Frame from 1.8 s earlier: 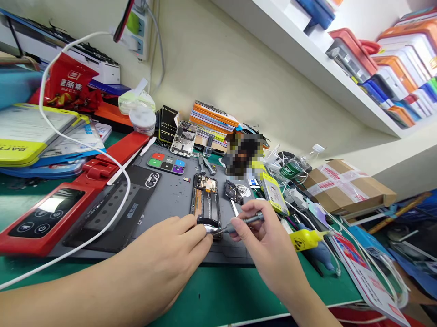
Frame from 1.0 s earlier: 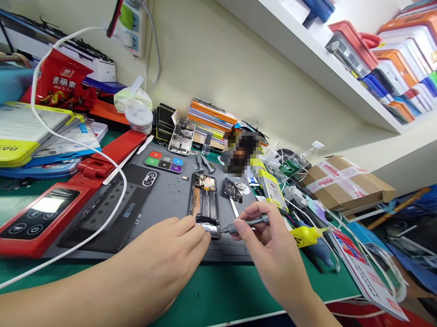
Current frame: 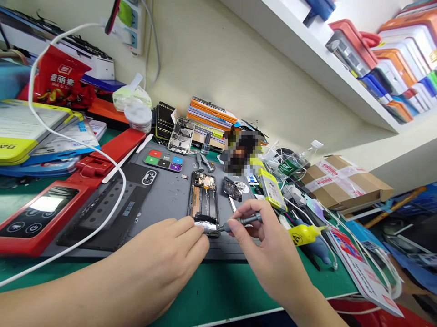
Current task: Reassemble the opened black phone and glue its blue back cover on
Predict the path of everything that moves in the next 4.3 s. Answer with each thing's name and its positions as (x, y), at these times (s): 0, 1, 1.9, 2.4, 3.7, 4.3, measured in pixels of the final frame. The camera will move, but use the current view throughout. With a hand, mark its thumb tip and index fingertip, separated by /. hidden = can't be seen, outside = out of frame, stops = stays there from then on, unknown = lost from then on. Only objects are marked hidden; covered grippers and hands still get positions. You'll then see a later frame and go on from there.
gray precision screwdriver: (239, 223) (229, 219) stops
left hand: (186, 262)/(199, 252) (192, 259)/(202, 243) (181, 255)/(202, 243) (178, 254)/(203, 241) (182, 255)/(196, 254) (181, 256)/(194, 254)
right hand: (233, 218)/(236, 216) (224, 221)/(225, 217) (227, 216)/(224, 216) (231, 213)/(223, 211) (227, 214)/(225, 216) (223, 214)/(225, 216)

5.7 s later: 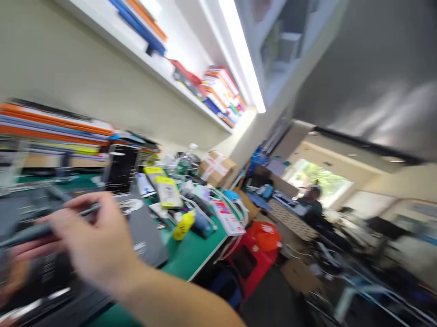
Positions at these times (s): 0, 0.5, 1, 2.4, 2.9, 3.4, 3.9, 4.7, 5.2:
gray precision screwdriver: (41, 231) (58, 249) (74, 267) (78, 263) (63, 277) (73, 261) (47, 273) (12, 279) (17, 276)

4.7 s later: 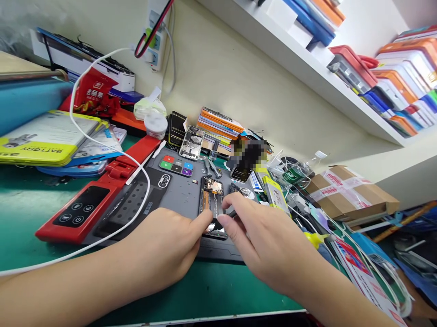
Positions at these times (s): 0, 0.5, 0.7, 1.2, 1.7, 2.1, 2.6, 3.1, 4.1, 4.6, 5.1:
gray precision screwdriver: (225, 219) (223, 218) (221, 221) (221, 220) (231, 182) (207, 177) (213, 184) (218, 187) (222, 186) stops
left hand: (195, 230)/(202, 228) (196, 230)/(203, 228) (195, 230)/(204, 226) (194, 232)/(204, 226) (196, 236)/(200, 241) (195, 236)/(199, 244) (198, 234)/(202, 242) (203, 218)/(206, 217) (189, 188)/(191, 184) (194, 189)/(194, 190) (194, 190)/(193, 192)
right hand: (225, 216)/(225, 218) (230, 216)/(224, 217) (226, 214)/(223, 215) (224, 213)/(221, 214) (224, 177)/(227, 177) (205, 172)/(207, 171) (214, 176)/(217, 177) (220, 179)/(222, 179) (224, 179)/(226, 180) stops

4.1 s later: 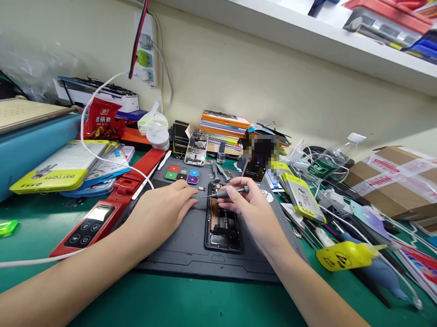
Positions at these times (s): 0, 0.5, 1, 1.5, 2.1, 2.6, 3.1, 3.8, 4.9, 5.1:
gray precision screwdriver: (227, 193) (226, 193) (227, 193) (241, 193) (242, 223) (229, 224) (225, 222) (225, 224) (218, 195) (211, 185)
left hand: (193, 198)/(196, 193) (197, 198)/(198, 199) (197, 200)/(197, 201) (200, 206)/(201, 192) (203, 247)/(218, 246) (201, 249)/(214, 251) (200, 250)/(209, 253) (199, 252)/(206, 257) (195, 254)/(212, 252) (195, 254)/(206, 256)
right hand: (227, 184)/(231, 184) (228, 184)/(232, 183) (228, 184)/(231, 184) (240, 183)/(244, 181) (241, 215)/(240, 206) (234, 223)/(223, 216) (222, 217)/(225, 214) (231, 212)/(222, 213) (219, 181)/(223, 180) (202, 186)/(212, 177)

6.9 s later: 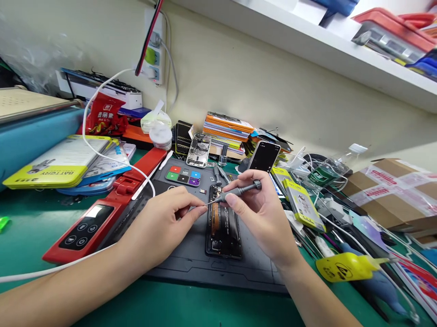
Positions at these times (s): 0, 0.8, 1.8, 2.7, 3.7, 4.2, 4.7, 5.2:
gray precision screwdriver: (234, 193) (247, 200) (228, 225) (222, 236) (218, 239) (218, 239) (222, 226) (220, 191)
left hand: (203, 206)/(206, 213) (200, 213)/(214, 207) (191, 239)/(210, 245) (194, 238)/(212, 244) (183, 205)/(188, 206) (182, 203)/(187, 203) (184, 202)/(188, 200) (181, 199)/(182, 198)
right hand: (228, 192)/(239, 180) (237, 202)/(243, 187) (226, 239)/(215, 227) (229, 236)/(224, 232) (222, 228)/(220, 231) (223, 229)/(222, 237) (220, 232)/(219, 231) (221, 184)/(224, 184)

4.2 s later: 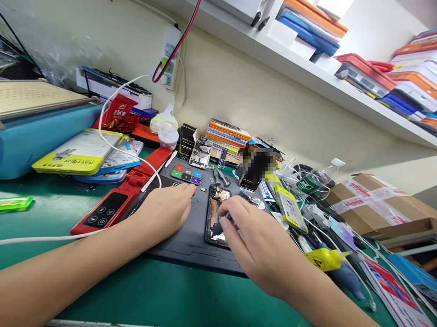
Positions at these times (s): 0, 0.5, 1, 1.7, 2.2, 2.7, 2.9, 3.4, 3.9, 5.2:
gray precision screwdriver: (219, 226) (222, 217) (222, 188) (224, 188) (230, 193) (229, 200) (229, 199) (238, 210) (228, 216) (221, 214)
left hand: (186, 198)/(189, 198) (187, 197)/(190, 196) (185, 195)/(185, 194) (195, 194)/(197, 187) (201, 197)/(200, 199) (198, 203)/(195, 206) (201, 203)/(196, 205) (195, 214)/(213, 218) (193, 223)/(203, 237) (196, 227)/(206, 236)
right hand: (223, 218)/(222, 225) (220, 221)/(219, 221) (223, 182)/(225, 182) (228, 179)/(231, 182) (232, 186)/(235, 188) (231, 199)/(229, 194) (229, 198)/(230, 194) (237, 203)/(238, 202) (227, 211)/(226, 209) (227, 204)/(224, 212)

